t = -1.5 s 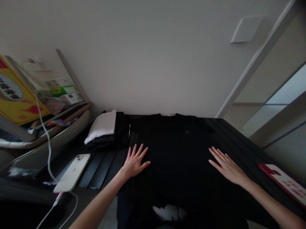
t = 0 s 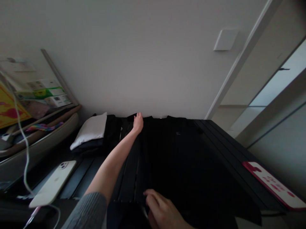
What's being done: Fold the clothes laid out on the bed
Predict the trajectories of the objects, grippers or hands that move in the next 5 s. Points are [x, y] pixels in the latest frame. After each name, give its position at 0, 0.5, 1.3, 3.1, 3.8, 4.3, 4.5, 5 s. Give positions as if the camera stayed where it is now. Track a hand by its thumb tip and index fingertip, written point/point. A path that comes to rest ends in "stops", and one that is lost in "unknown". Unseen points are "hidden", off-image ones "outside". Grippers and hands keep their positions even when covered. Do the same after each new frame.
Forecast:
black T-shirt with faint chest mark: [179, 165] [184, 164] [172, 160] [166, 162] [159, 167] [158, 167] [158, 169] [161, 169]
left hand: [139, 118]/[142, 116] [162, 130]/[167, 122] [148, 128]/[143, 124] [155, 128]/[154, 128] [150, 164]/[155, 156] [138, 206]/[154, 199] [137, 210]/[157, 209] [145, 159]/[146, 158]
right hand: [155, 214]/[141, 204] [168, 192]/[163, 184] [157, 164]/[154, 160] [181, 159]/[181, 157] [196, 219]/[172, 180] [200, 214]/[175, 203] [199, 211]/[180, 208] [182, 157]/[177, 157]

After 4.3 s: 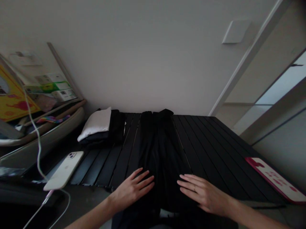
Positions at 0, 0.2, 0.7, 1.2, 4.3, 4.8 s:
black T-shirt with faint chest mark: [161, 159] [162, 161] [165, 160] [162, 149] [217, 132] [217, 132]
white T-shirt: [97, 123] [97, 123] [97, 123] [97, 123] [98, 121] [117, 117]
left hand: [142, 192]/[158, 187] [142, 195]/[161, 195] [149, 150]/[150, 150] [152, 131]/[150, 123] [106, 128]/[104, 127] [118, 107]/[118, 109]
right hand: [202, 201]/[178, 191] [201, 199]/[182, 195] [186, 150]/[180, 149] [164, 132]/[166, 124] [188, 134]/[188, 130] [188, 134]/[188, 130]

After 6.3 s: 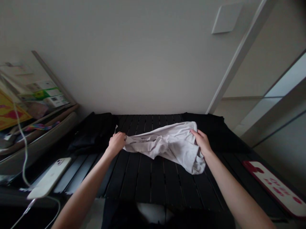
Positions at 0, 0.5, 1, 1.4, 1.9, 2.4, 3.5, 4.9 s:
white T-shirt: [165, 144] [162, 162] [152, 160] [158, 190] [156, 174] [158, 164] [156, 153] [155, 162]
left hand: [123, 141]/[128, 136] [165, 154]/[168, 149] [141, 156]/[144, 157] [135, 156]/[140, 143] [149, 153]/[148, 144] [117, 133]/[118, 128] [135, 126]/[133, 121] [118, 161]/[125, 159]
right hand: [190, 131]/[189, 130] [170, 152]/[166, 148] [185, 170]/[184, 169] [177, 161]/[177, 163] [165, 155]/[167, 146] [167, 140]/[166, 132] [167, 126]/[166, 120] [171, 168]/[164, 155]

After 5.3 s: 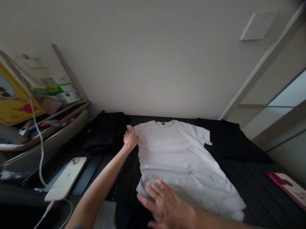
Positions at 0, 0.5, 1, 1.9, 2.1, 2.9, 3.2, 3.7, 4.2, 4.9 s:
white T-shirt: [177, 165] [179, 167] [190, 166] [179, 171] [179, 169] [172, 170] [173, 171] [167, 168] [166, 174] [168, 158]
left hand: [137, 136]/[132, 128] [134, 132]/[135, 126] [168, 120]/[163, 110] [163, 140]/[160, 132] [166, 153]/[164, 144] [155, 144]/[153, 137] [159, 150]/[156, 142] [158, 167]/[161, 157] [153, 216]/[167, 208] [151, 138]/[151, 134]
right hand: [147, 226]/[139, 195] [148, 205]/[143, 202] [181, 197]/[173, 179] [193, 142]/[196, 140] [197, 136]/[203, 137] [159, 135]/[161, 129] [181, 162]/[179, 154] [187, 209]/[175, 189] [198, 223]/[176, 208] [180, 138]/[179, 132]

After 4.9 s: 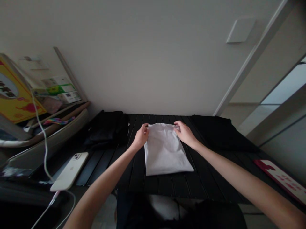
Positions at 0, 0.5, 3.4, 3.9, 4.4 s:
white T-shirt: [165, 151] [163, 153] [224, 131] stops
black top with small white logo: [107, 127] [107, 127] [181, 143] [184, 150] [186, 155]
black shirt with white script print: hidden hidden [148, 126] [131, 132] [107, 128]
left hand: [149, 132]/[149, 129] [152, 147]/[146, 143] [196, 122]/[195, 122] [148, 137]/[148, 127] [120, 141]/[120, 134]
right hand: [175, 131]/[174, 126] [174, 148]/[180, 143] unknown

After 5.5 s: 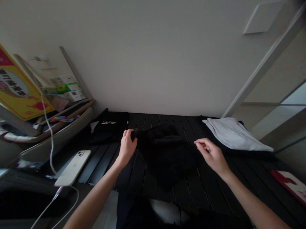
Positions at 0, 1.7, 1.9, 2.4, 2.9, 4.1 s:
black top with small white logo: [166, 153] [179, 151] [169, 153] [165, 161] [167, 160] [172, 150]
left hand: [134, 138]/[136, 132] [151, 144]/[154, 143] [150, 158]/[154, 157] [165, 163]/[163, 148] [142, 141]/[145, 141] [143, 120]/[145, 122]
right hand: [197, 146]/[195, 144] [197, 154]/[202, 145] [186, 149]/[187, 138] [174, 137]/[178, 126] [206, 144]/[203, 144] [200, 114]/[200, 113]

